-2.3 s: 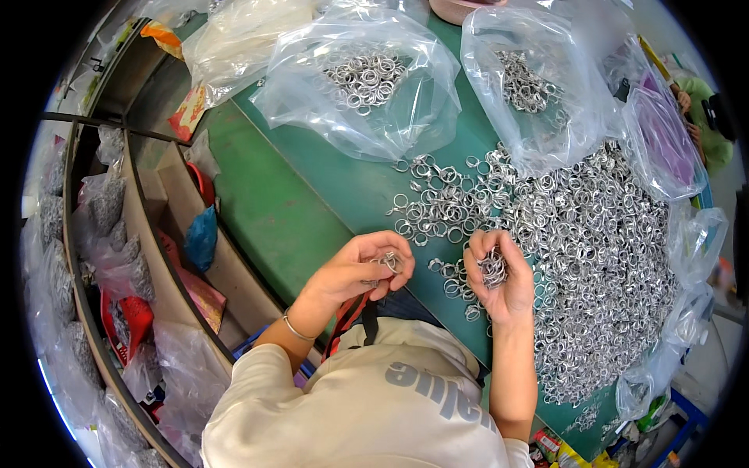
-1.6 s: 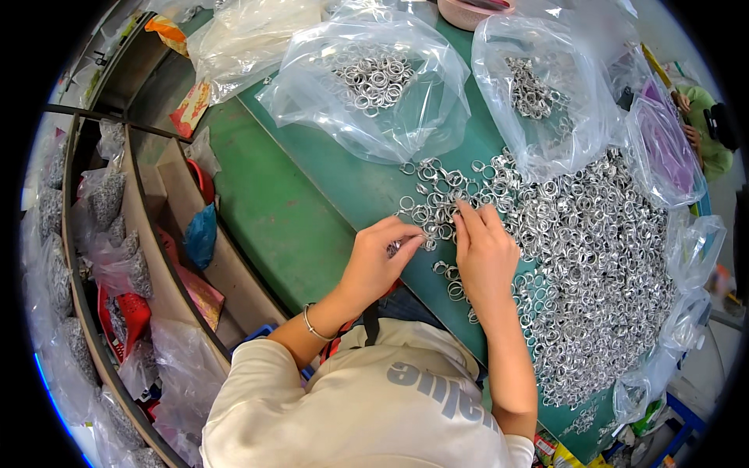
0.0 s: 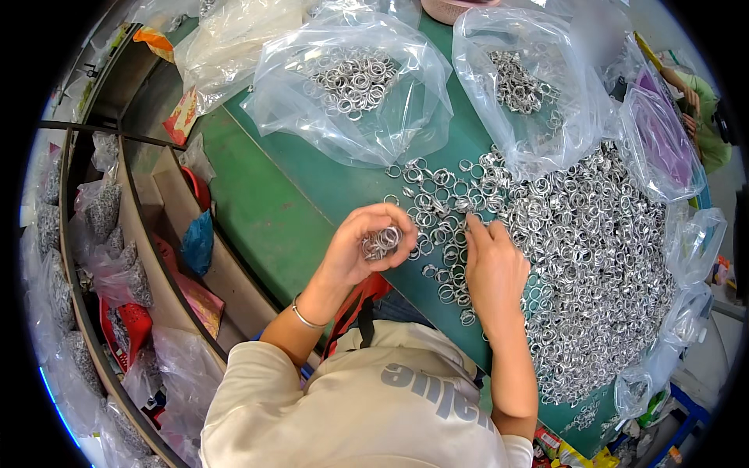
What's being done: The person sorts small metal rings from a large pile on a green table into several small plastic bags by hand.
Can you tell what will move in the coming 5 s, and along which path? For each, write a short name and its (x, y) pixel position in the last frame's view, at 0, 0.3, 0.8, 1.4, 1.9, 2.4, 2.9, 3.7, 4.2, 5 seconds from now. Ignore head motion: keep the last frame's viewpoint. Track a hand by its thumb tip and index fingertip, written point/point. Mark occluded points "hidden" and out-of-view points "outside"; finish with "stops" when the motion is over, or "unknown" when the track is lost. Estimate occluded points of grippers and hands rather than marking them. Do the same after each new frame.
handful of silver rings: (379, 242) (389, 219) (403, 220) (413, 240) (464, 261) (457, 260) (439, 263) (410, 227) (421, 218) (419, 231)
handful of silver rings: hidden hidden hidden (525, 277) (529, 286) (523, 289) (514, 296) (507, 248) (507, 247) (509, 264)
left hand: (388, 211)/(400, 230) (417, 219)/(423, 209) (419, 213)/(432, 200) (430, 238)/(439, 223) (483, 271)/(491, 257) (483, 268)/(486, 267) (456, 263)/(464, 249) (430, 203)/(441, 198) (453, 221)/(459, 203) (429, 206)/(445, 210)
right hand: (474, 238)/(473, 216) (471, 278)/(467, 258) (489, 258)/(492, 248) (506, 260)/(501, 261) (508, 265)/(501, 266) (503, 269)/(499, 273) (519, 272)/(513, 275) (492, 230)/(494, 220) (482, 235)/(491, 226) (490, 245)/(494, 226)

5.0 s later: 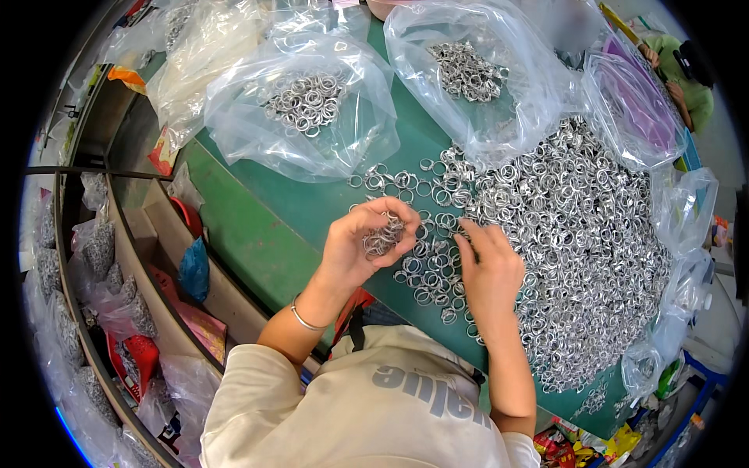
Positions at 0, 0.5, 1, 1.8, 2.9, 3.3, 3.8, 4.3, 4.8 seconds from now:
handful of silver rings: (383, 236) (359, 220) (356, 220) (351, 220) (373, 217) (377, 229) (388, 255) (392, 286) (361, 251)
handful of silver rings: (483, 258) (485, 269) (487, 231) (461, 215) (442, 215) (458, 242) (468, 264) (475, 291) (460, 254)
left hand: (389, 211)/(406, 213) (387, 217)/(394, 215) (403, 205)/(406, 196) (361, 187)/(372, 194) (397, 216)/(397, 209) (407, 236)/(413, 231) (420, 266)/(431, 236) (423, 295)/(437, 268) (388, 251)/(392, 227)
right hand: (463, 240)/(465, 221) (482, 249)/(474, 237) (459, 220)/(454, 217) (453, 193)/(447, 190) (411, 213)/(412, 200) (429, 234)/(427, 237) (440, 245)/(434, 254) (439, 285)/(441, 285) (435, 245)/(433, 231)

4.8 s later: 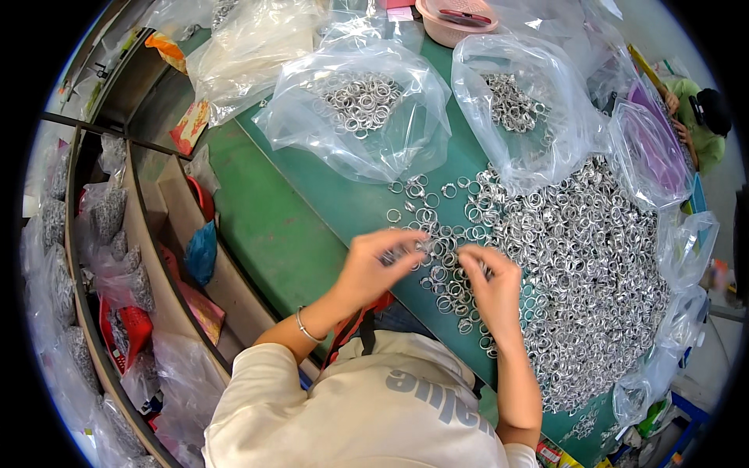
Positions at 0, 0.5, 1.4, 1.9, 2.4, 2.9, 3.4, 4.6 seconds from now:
handful of silver rings: (393, 254) (365, 217) (386, 197) (356, 227) (366, 213) (388, 203) hidden (372, 242)
handful of silver rings: (485, 268) (473, 209) (491, 226) (477, 225) (467, 221) (470, 214) (475, 241) (501, 267)
left hand: (418, 257)/(426, 235) (385, 217)/(389, 195) (398, 195)/(397, 182) (364, 191)/(363, 213) (391, 208)/(394, 196) (403, 201)/(408, 185) (406, 187)/(408, 176) (384, 210)/(401, 209)
right hand: (463, 257)/(462, 244) (448, 206)/(449, 204) (499, 194)/(485, 192) (452, 218)/(452, 211) (454, 211)/(455, 207) (447, 210)/(448, 207) (463, 237)/(462, 230) (507, 236)/(502, 239)

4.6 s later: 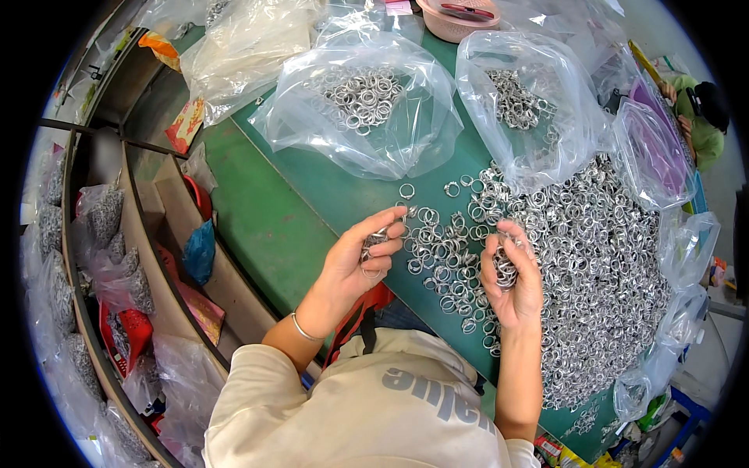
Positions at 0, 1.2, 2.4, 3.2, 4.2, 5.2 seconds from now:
handful of silver rings: (373, 243) (411, 277) hidden (617, 268) hidden hidden
handful of silver rings: (504, 267) (499, 302) hidden hidden hidden hidden
left hand: (384, 210)/(402, 209) (430, 251)/(435, 260) (518, 291)/(537, 294) (629, 250)/(636, 251) (687, 187)/(689, 190) (701, 255)/(699, 233)
right hand: (510, 236)/(505, 239) (511, 272)/(500, 271) (518, 319)/(543, 293) unknown

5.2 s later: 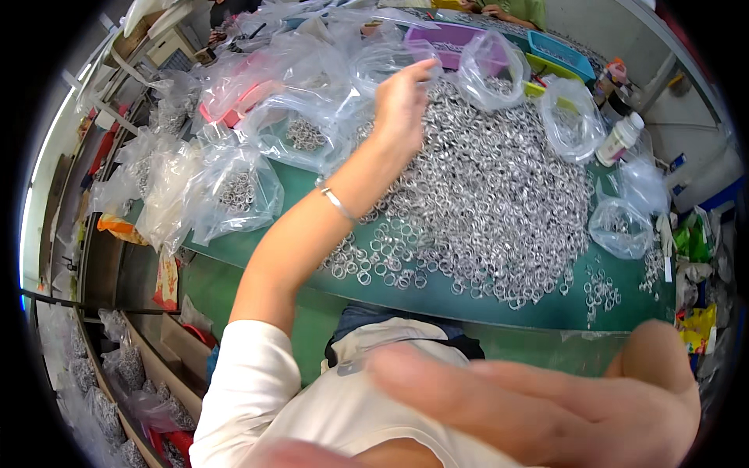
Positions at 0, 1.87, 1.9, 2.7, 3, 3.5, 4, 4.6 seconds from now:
left hand: (431, 68)/(435, 61) (322, 220)/(324, 201) (324, 220)/(325, 201) (326, 222)/(327, 201) (336, 219)/(339, 200) (331, 223)/(334, 202) (329, 256)/(333, 242) (333, 277)/(331, 260)
right hand: outside/(387, 435) outside/(252, 446) outside/(258, 443) (285, 391)/(219, 354) (275, 373)/(209, 332) (251, 361)/(188, 326) (409, 250)/(400, 220) (376, 260)/(365, 239)

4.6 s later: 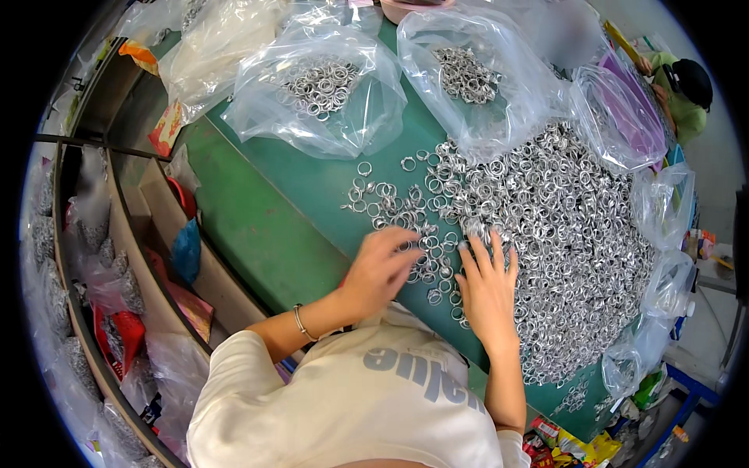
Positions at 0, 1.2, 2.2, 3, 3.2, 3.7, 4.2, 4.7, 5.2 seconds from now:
single silver ring: hidden hidden (428, 251) (420, 255) (404, 253) (403, 256) hidden hidden hidden
left hand: (407, 266)/(420, 253) (411, 249)/(423, 241) (431, 248)/(440, 244) (419, 258)/(432, 244) (406, 252)/(424, 247) (402, 263)/(413, 248) (404, 228)/(410, 210) (418, 225)/(424, 211) (416, 228)/(424, 212)
right hand: (459, 276)/(464, 248) (473, 268)/(477, 257) (473, 269)/(477, 258) (454, 269)/(459, 263) (457, 259)/(459, 239) (466, 260)/(461, 247) (468, 238)/(462, 224) (472, 219)/(469, 200) (460, 254)/(461, 251)

